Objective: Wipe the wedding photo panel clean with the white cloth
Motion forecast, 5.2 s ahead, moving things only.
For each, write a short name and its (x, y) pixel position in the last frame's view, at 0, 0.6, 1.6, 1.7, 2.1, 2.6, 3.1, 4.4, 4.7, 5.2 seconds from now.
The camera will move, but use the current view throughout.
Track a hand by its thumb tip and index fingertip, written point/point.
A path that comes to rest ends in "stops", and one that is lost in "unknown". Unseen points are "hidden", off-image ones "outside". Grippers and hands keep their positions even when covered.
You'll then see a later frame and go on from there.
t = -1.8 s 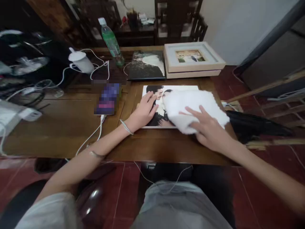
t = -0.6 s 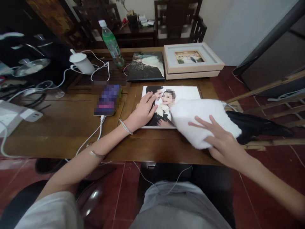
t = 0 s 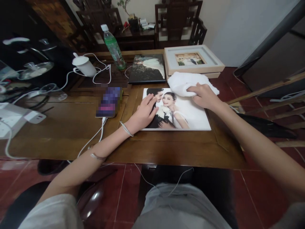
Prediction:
white cloth: (191, 85) (194, 124) (192, 119) (189, 105) (184, 88) (187, 120) (176, 96) (179, 86) (206, 105) (196, 92)
left hand: (157, 108)/(158, 99) (157, 108)/(158, 100) (157, 108)/(159, 100) (156, 108)/(158, 100) (155, 107)/(158, 99) (155, 107)/(159, 99) (153, 98)/(155, 91) (158, 108)/(160, 98) stops
right hand: (195, 97)/(182, 94) (205, 145)/(191, 149) (201, 139)/(184, 140) (194, 122)/(179, 121) (184, 101)/(171, 99) (195, 139)/(180, 141) (175, 110)/(162, 108) (183, 96)/(172, 96) (209, 125)/(197, 124) (201, 106)/(187, 104)

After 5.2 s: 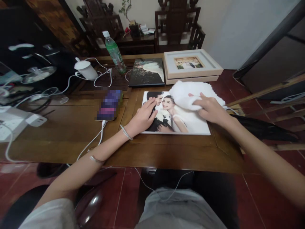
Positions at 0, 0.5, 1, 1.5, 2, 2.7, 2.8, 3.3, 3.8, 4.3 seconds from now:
white cloth: (195, 95) (202, 118) (194, 95) (203, 118) (197, 96) (199, 132) (194, 121) (189, 94) (188, 121) (186, 87)
right hand: (200, 109)/(187, 107) (208, 140)/(195, 142) (199, 108)/(186, 106) (210, 141)/(199, 144) (203, 111)/(189, 109) (209, 155)/(198, 162) (202, 141)/(187, 144) (188, 108)/(175, 104) (189, 140)/(173, 138) (186, 98)/(173, 96)

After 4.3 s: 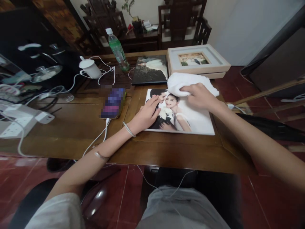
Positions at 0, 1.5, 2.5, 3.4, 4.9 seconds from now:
white cloth: (191, 85) (193, 123) (183, 123) (168, 88) (201, 93)
left hand: (160, 109)/(163, 99) (158, 108)/(162, 100) (155, 99)/(156, 91) (160, 108)/(166, 103) (161, 107)/(165, 102)
right hand: (190, 95)/(176, 94) (204, 145)/(185, 146) (197, 142)/(178, 147) (170, 101)/(160, 101) (203, 108)/(190, 104)

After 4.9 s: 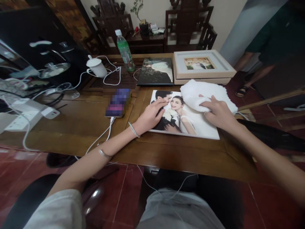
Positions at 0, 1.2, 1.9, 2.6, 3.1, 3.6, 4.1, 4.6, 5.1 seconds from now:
white cloth: (206, 97) (210, 123) (206, 112) (207, 109) (210, 129) (205, 99) (207, 122) (213, 103) (208, 116)
right hand: (208, 112)/(194, 108) (215, 146)/(203, 147) (216, 133)/(204, 134) (214, 129)/(199, 129) (218, 153)/(203, 155) (213, 115)/(200, 115) (219, 144)/(205, 147) (213, 119)/(200, 116) (215, 136)/(199, 136)

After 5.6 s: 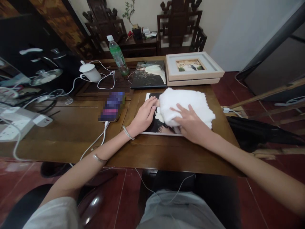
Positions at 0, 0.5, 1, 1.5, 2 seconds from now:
white cloth: (186, 107) (205, 109) (175, 116) (205, 109) (172, 102)
left hand: (155, 107)/(159, 100) (156, 111)/(160, 103) (152, 101)/(156, 94) (160, 113)/(162, 103) (150, 100)/(155, 91)
right hand: (182, 126)/(170, 123) (209, 127)/(195, 126) (175, 134)/(162, 138) (206, 127)/(191, 125) (173, 117)/(161, 117)

